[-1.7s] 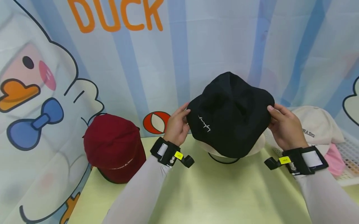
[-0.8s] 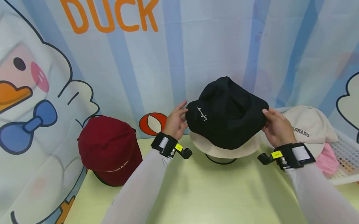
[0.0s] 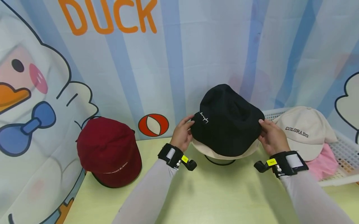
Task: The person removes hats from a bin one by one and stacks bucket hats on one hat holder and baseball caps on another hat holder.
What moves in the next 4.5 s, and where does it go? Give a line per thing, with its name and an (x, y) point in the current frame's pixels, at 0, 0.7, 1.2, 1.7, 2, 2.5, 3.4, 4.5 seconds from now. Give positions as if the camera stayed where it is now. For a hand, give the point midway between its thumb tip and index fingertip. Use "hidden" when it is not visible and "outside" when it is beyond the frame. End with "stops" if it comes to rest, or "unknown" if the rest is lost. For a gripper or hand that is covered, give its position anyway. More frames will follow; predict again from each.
black bucket hat: (227, 121) (225, 124) (224, 126) (223, 128) (224, 128) (224, 128) (222, 130) (221, 132)
left hand: (192, 117) (193, 121) (195, 123) (194, 124) (190, 124) (191, 130) stops
right hand: (252, 119) (250, 126) (248, 128) (247, 130) (249, 128) (246, 120) (241, 130) (242, 134)

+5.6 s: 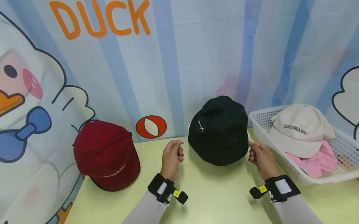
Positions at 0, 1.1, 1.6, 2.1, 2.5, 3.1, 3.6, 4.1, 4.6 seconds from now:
left hand: (181, 140) (173, 155) (171, 164) (171, 169) (174, 168) stops
right hand: (244, 143) (264, 136) (286, 130) unknown

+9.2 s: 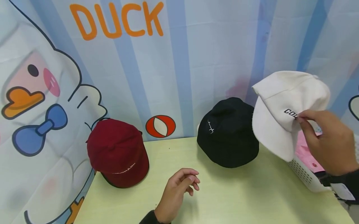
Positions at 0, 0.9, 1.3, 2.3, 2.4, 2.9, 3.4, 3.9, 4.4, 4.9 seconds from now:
white Colorado baseball cap: (288, 111) (247, 133) (235, 145) (210, 161) (210, 162) (199, 165) (186, 155) (180, 149) (182, 145) (179, 138)
left hand: (194, 169) (201, 173) (201, 175) (195, 173) (194, 172) (182, 166) (167, 154) (158, 147) (158, 149) (156, 147)
right hand: (289, 117) (258, 145) (244, 155) (216, 170) (215, 170) (211, 167) (213, 158) (206, 159) (207, 149) (200, 139)

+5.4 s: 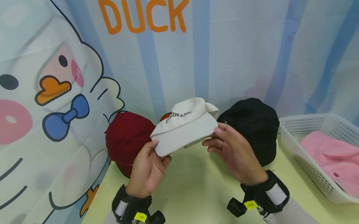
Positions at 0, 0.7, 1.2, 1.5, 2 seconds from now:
white Colorado baseball cap: (184, 124) (156, 108) (132, 97) (121, 89) hidden
left hand: (161, 135) (134, 120) (112, 110) (100, 100) unknown
right hand: (209, 127) (186, 111) (163, 102) (154, 97) unknown

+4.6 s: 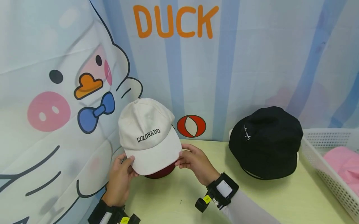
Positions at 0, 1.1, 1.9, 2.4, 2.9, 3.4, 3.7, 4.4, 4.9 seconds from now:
white Colorado baseball cap: (149, 136) (153, 143) stops
left hand: (135, 151) (142, 161) (143, 165) (144, 167) (142, 165) (136, 164) (134, 163) (151, 157) (166, 157)
right hand: (178, 147) (179, 159) (177, 165) (178, 165) (178, 164) (185, 157) (187, 155) (196, 153) (223, 150)

